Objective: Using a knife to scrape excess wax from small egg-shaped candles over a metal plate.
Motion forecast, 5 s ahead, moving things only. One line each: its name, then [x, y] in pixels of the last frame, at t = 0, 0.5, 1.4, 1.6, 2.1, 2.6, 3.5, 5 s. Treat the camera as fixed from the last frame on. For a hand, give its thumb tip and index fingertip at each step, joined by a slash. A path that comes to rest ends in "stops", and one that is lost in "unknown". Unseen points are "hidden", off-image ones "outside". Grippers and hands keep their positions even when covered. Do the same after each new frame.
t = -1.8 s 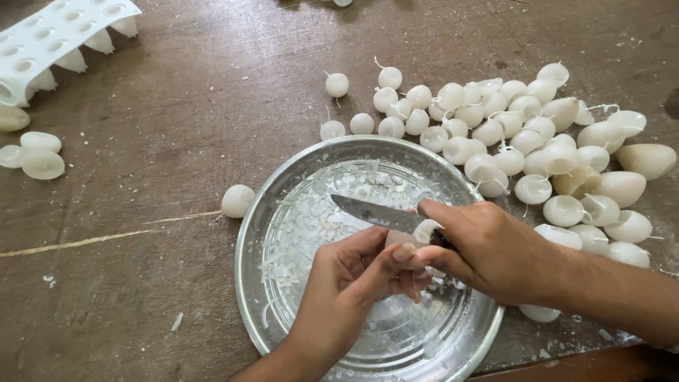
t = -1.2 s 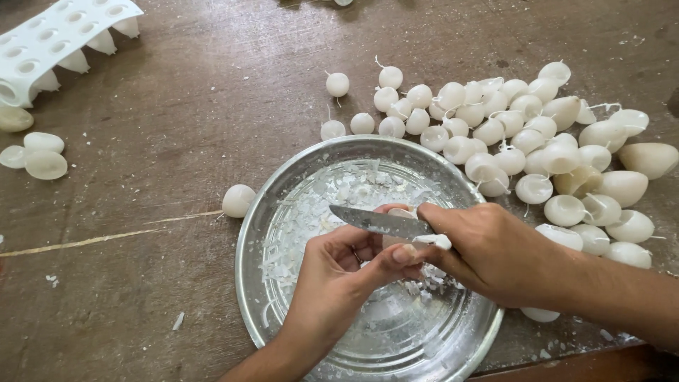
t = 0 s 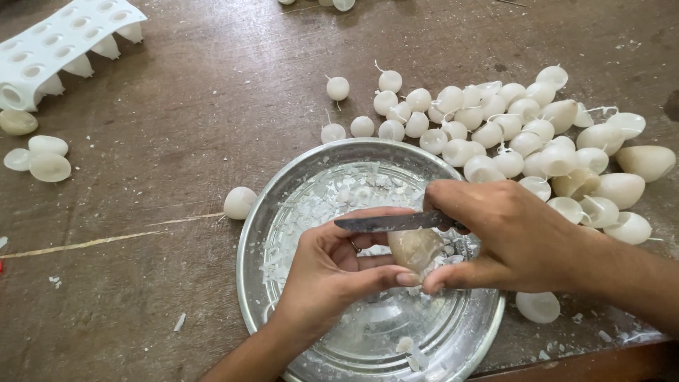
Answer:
small steel knife with dark handle: [408, 222] [407, 218] [405, 222] [403, 220] [403, 217] [401, 219] [395, 213] [395, 212]
beige egg-shaped candle: [414, 246] [415, 244] [411, 242] [409, 240] [404, 237] [407, 236] [400, 231] [371, 227]
left hand: [402, 271]/[401, 216] [412, 268]/[414, 234] [403, 259]/[400, 231] [405, 260]/[401, 230] [409, 259]/[393, 227] [406, 254]/[405, 231] [399, 250]/[389, 228] [380, 253]/[371, 201]
right hand: [430, 291]/[436, 224] [425, 270]/[415, 211] [424, 262]/[416, 217] [425, 256]/[415, 215] [424, 246]/[410, 215] [421, 244]/[416, 236] [416, 238]/[422, 234] [433, 210]/[430, 214]

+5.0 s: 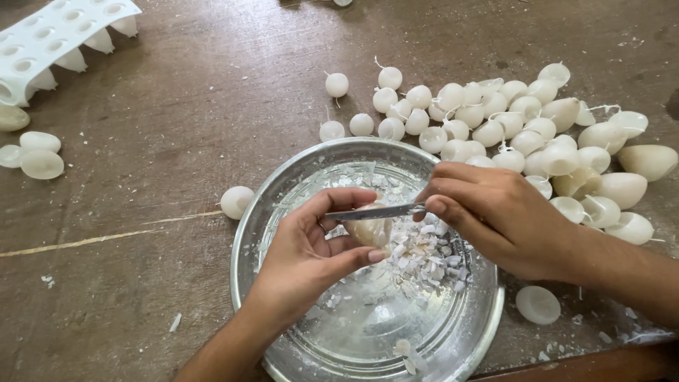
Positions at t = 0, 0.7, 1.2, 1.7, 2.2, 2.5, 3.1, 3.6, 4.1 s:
small steel knife with dark handle: [393, 211] [394, 223] [400, 233] [400, 232] [398, 236] [401, 255] [399, 229] [400, 235] [400, 235]
beige egg-shaped candle: [368, 226] [381, 245] [400, 256] [403, 259] [397, 256] [391, 240] [402, 258] [399, 256] [396, 254]
left hand: [378, 252]/[368, 200] [401, 263]/[395, 209] [415, 274]/[411, 199] [417, 276]/[416, 228] [413, 269]/[407, 205] [409, 262]/[408, 203] [417, 281]/[403, 261] [414, 269]/[405, 288] [409, 262]/[412, 238]
right hand: [431, 209]/[428, 213] [430, 235]/[425, 230] [424, 286]/[433, 254] [425, 297]/[424, 244] [414, 287]/[423, 250] [411, 279]/[426, 247] [415, 294]/[395, 223] [415, 297]/[400, 236] [413, 286]/[418, 241]

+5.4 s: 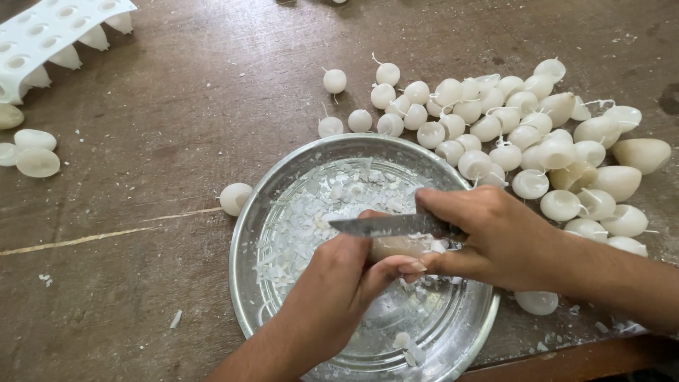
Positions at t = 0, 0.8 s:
left hand: [409, 257]/[400, 250] [423, 263]/[406, 291]
right hand: [418, 265]/[422, 217] [422, 293]/[433, 245]

